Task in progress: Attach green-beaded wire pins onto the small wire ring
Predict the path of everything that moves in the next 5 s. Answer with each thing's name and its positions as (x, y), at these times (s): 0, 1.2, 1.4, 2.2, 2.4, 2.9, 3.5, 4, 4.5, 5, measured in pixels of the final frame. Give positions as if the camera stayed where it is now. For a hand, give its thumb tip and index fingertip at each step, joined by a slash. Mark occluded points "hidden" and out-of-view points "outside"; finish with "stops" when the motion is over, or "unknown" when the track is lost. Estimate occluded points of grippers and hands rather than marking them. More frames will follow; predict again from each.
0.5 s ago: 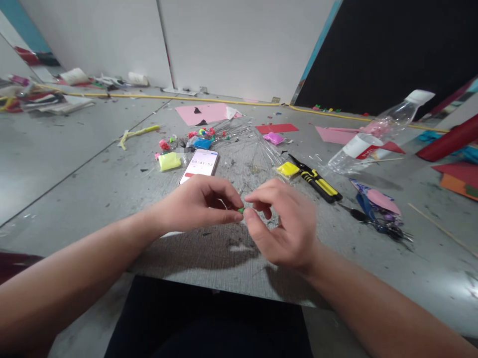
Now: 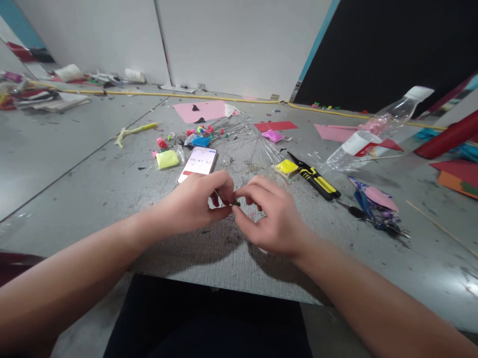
small green bead piece: (235, 203) (230, 187) (228, 190) (220, 205) (217, 208) (212, 217) stops
green-beaded wire pin: hidden hidden hidden (217, 193) (217, 193) (220, 191) (234, 192) (226, 180) (219, 184) (231, 185)
left hand: (228, 207)/(228, 201) (228, 193)/(228, 188) (228, 196)/(226, 191) (211, 209)/(217, 211) (209, 216)/(219, 217) (219, 191)/(221, 189) (233, 196)/(234, 201) (223, 183)/(220, 187) (218, 187)/(218, 182) (225, 195)/(224, 194)
right hand: (238, 206)/(233, 202) (269, 173)/(271, 175) (261, 180)/(251, 178) (245, 190)/(244, 196) (244, 192)/(243, 198) (243, 192)/(241, 196) (239, 197)/(232, 198) (256, 177)/(255, 178) (251, 179)/(246, 177) (246, 182)/(251, 186)

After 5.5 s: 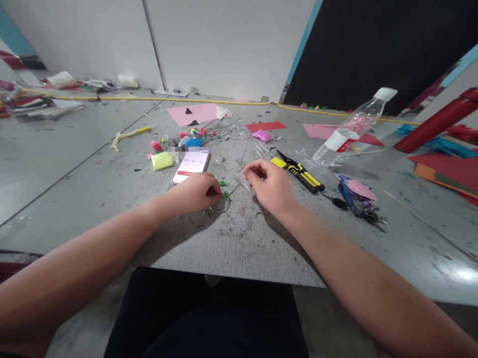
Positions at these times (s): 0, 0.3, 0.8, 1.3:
small wire ring with green bead: (222, 204) (221, 203) (228, 193) (228, 187)
left hand: (218, 196)/(219, 200) (220, 196)/(221, 197) (221, 183)/(218, 186) (225, 181)/(226, 185)
right hand: (245, 171)/(245, 175) (245, 171)/(245, 170) (236, 176)/(238, 179) (231, 176)/(232, 177)

